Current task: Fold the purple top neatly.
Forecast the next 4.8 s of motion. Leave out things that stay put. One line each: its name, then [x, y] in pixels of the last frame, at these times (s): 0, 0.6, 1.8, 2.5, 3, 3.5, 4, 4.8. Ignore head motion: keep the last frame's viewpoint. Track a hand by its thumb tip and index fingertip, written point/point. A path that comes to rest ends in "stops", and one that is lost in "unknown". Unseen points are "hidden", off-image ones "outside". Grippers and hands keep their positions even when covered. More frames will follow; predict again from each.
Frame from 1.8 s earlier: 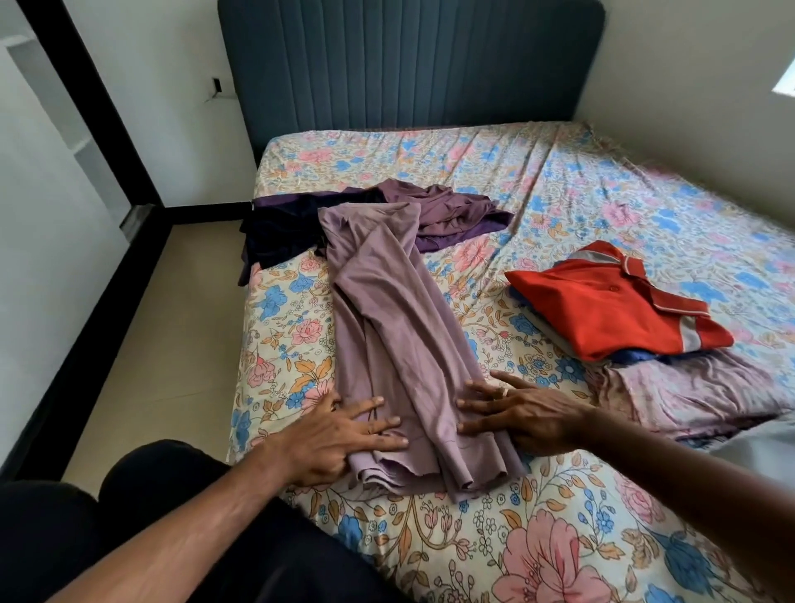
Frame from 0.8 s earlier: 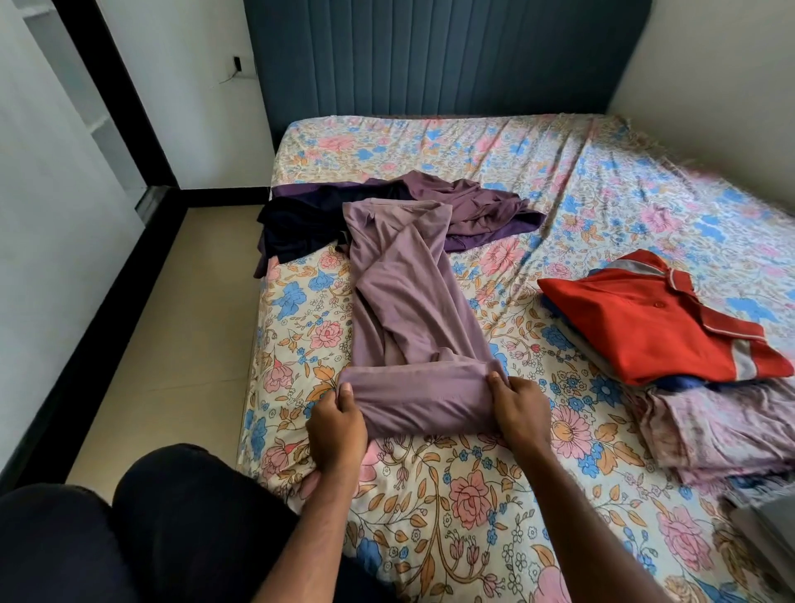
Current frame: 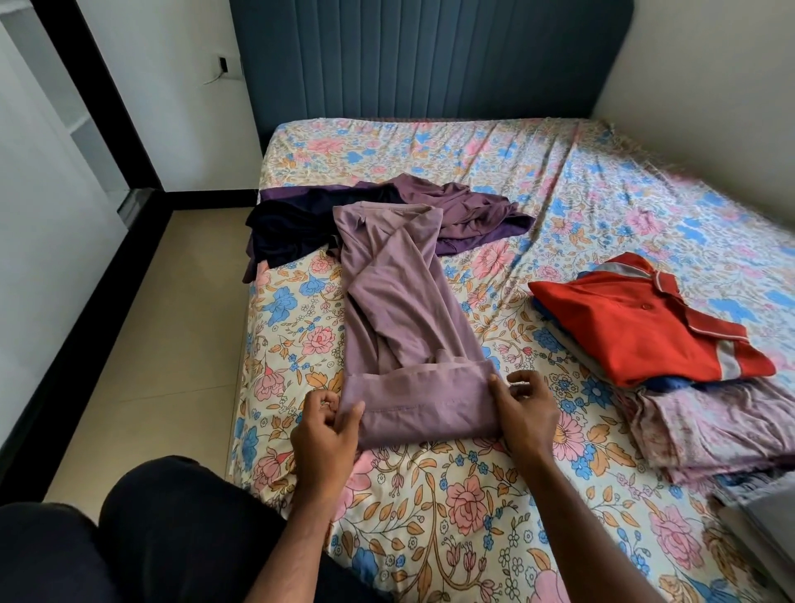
light purple long-sleeved top with chest print: [407, 336] [407, 335] [413, 380] [406, 330] [398, 336] [399, 331] [444, 178] [348, 363]
left hand: [362, 405]/[341, 403] [385, 450]/[366, 407] [316, 342]/[336, 360] [345, 234]/[340, 246] [346, 257]/[337, 265] [359, 275]/[352, 269] [366, 177]/[375, 159] [257, 349]/[259, 328]
right hand: [492, 375]/[507, 378] [494, 420]/[484, 404] [490, 333]/[491, 366] [470, 253]/[463, 266] [452, 262]/[462, 273] [438, 275]/[445, 272] [506, 191]/[525, 161] [279, 457]/[281, 430]

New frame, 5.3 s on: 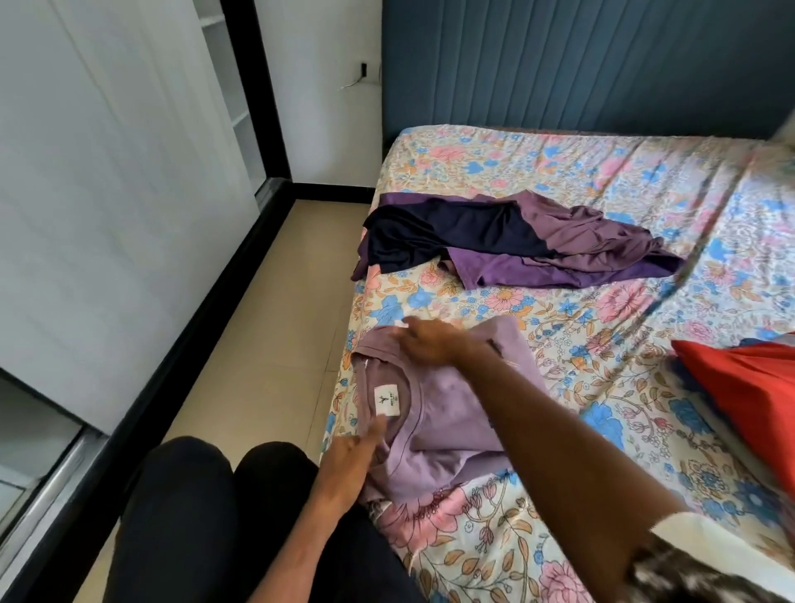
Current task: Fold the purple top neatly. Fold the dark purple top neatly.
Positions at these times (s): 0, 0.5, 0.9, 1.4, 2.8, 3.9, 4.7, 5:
light purple long-sleeved top with chest print: [437, 410] [443, 406] [485, 323] [577, 457] outside outside stops
mauve and navy polo shirt: [503, 231] [503, 231] [503, 231] [503, 231] [503, 231] [503, 231] [514, 197] [512, 228]
left hand: [390, 416]/[387, 467] [390, 463]/[384, 453] [384, 257]/[380, 240] [568, 354]/[541, 367] outside [489, 284]/[487, 287] [498, 269]/[498, 243] [459, 288]/[480, 282]
right hand: [393, 329]/[405, 321] [403, 341]/[424, 333] [563, 261]/[563, 256] [689, 433]/[690, 442] outside [517, 290]/[514, 273] [553, 239]/[543, 233] [558, 343]/[551, 333]

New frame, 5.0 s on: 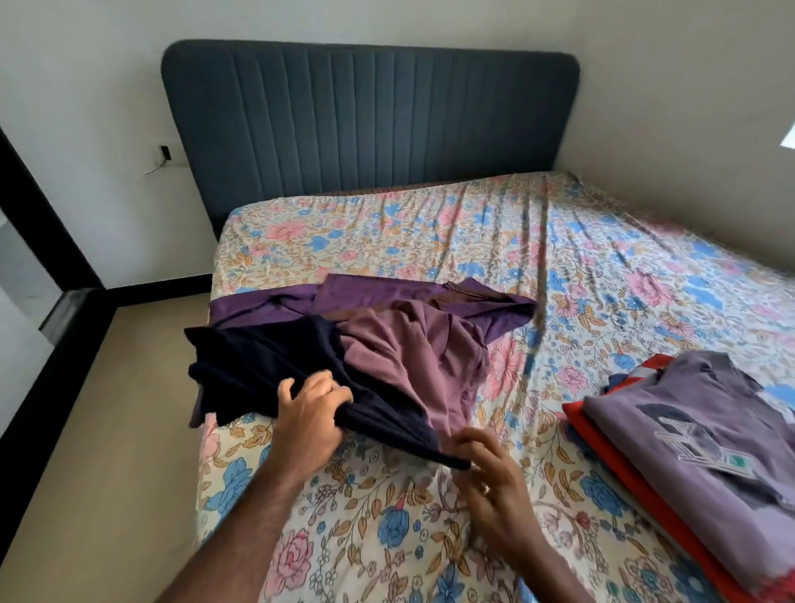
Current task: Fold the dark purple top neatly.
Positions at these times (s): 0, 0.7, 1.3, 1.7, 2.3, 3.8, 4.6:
mauve and navy polo shirt: [354, 370] outside [344, 582] [343, 594] [344, 602] [327, 565] [334, 562]
left hand: [324, 422]/[348, 404] outside [364, 598]/[375, 594] [319, 599]/[337, 590] [371, 594]/[366, 574] outside outside
right hand: [455, 470]/[444, 460] outside [464, 582]/[442, 532] [482, 546]/[485, 531] outside outside outside

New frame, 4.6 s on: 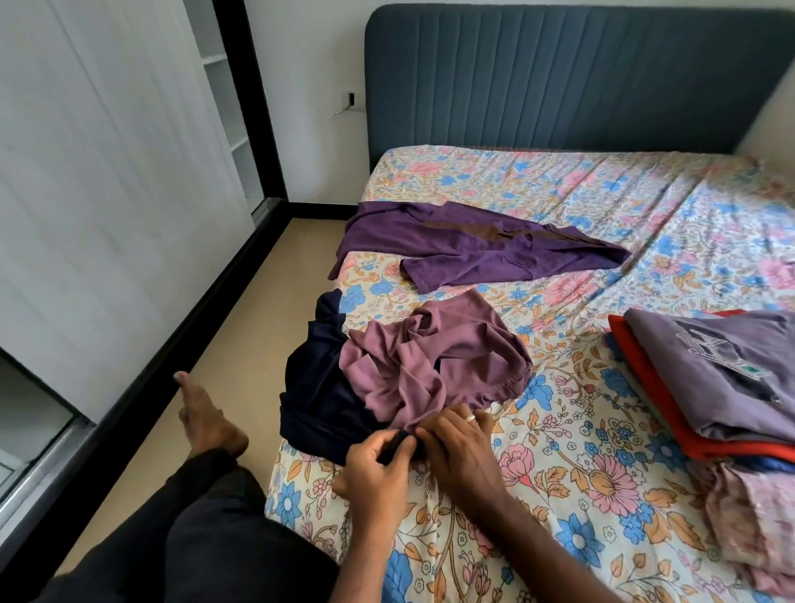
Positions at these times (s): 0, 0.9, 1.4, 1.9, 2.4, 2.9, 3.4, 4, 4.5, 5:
mauve and navy polo shirt: [397, 370] [390, 380] [391, 382] [390, 384] [394, 384] [395, 385] [396, 399] [389, 407] [389, 412] [387, 426]
left hand: [415, 436]/[413, 433] [405, 450]/[399, 443] [411, 457]/[403, 458] [408, 468]/[408, 476] [461, 405]/[450, 409] [457, 410]/[434, 400] [446, 436]/[428, 431] [404, 450]/[405, 426] [402, 420]/[418, 427] [415, 432]/[421, 445]
right hand: [423, 426]/[420, 432] [410, 448]/[413, 448] [478, 388]/[480, 390] [481, 402]/[484, 406] [463, 422]/[470, 423] [457, 424]/[461, 417] [473, 438]/[486, 459] [510, 449]/[505, 422] [499, 443]/[488, 432] [480, 479]/[462, 418]

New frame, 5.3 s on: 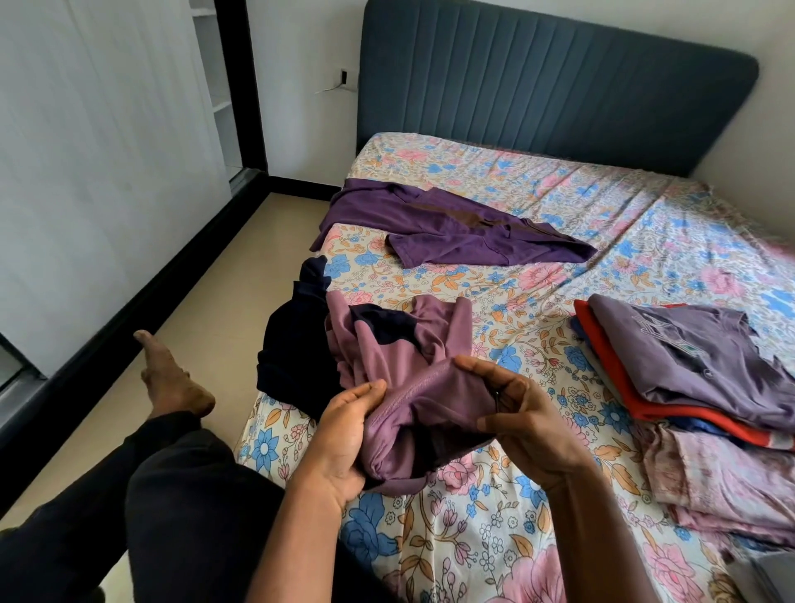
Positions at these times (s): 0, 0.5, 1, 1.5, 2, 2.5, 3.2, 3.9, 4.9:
mauve and navy polo shirt: [375, 373] [374, 360] [375, 369] [379, 375] [375, 374] [373, 370] [373, 366] [369, 371] [402, 387]
left hand: [389, 383]/[408, 396] [433, 402]/[426, 375] [389, 379]/[386, 416] [408, 404]/[400, 386] [405, 451]/[403, 413] [418, 409]/[415, 403] [376, 370]/[382, 377] [330, 365]/[333, 377] [405, 389]/[412, 380]
right hand: [476, 432]/[454, 368] [472, 430]/[465, 358] [481, 396]/[470, 394] [483, 409]/[477, 420] [484, 411]/[475, 383] [437, 447]/[437, 414] [454, 390]/[478, 379] [427, 477]/[425, 499] [524, 441]/[529, 417]

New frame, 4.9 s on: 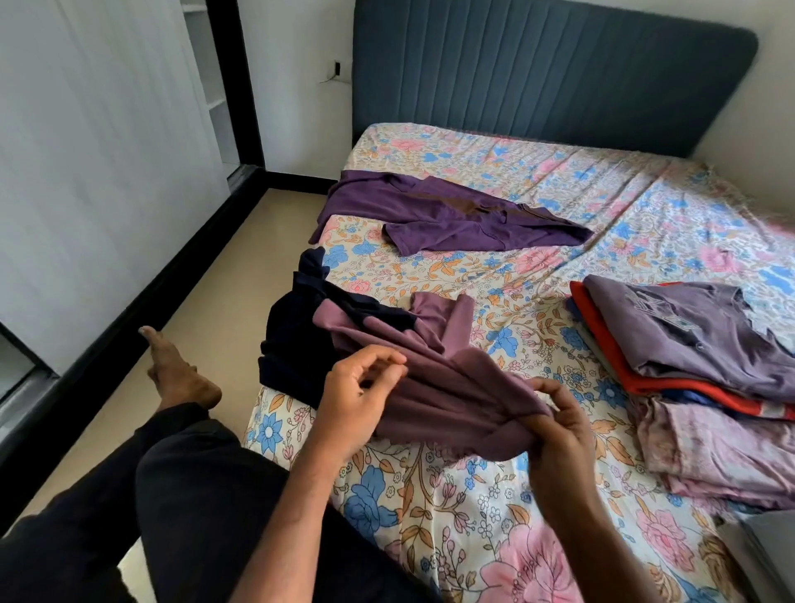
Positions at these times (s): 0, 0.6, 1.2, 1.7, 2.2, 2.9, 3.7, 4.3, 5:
mauve and navy polo shirt: [397, 367] [433, 382] [408, 329] [420, 198] [490, 136] [458, 140] [433, 129] [515, 154] [442, 177]
left hand: [401, 369]/[407, 359] [441, 363]/[441, 346] [463, 253]/[438, 260] [431, 135]/[443, 127] outside outside outside [456, 112]/[482, 50] outside
right hand: [517, 414]/[521, 390] [536, 431]/[526, 399] [540, 329]/[530, 330] [642, 30]/[542, 71] outside [563, 33]/[558, 20] outside outside [467, 119]/[465, 124]

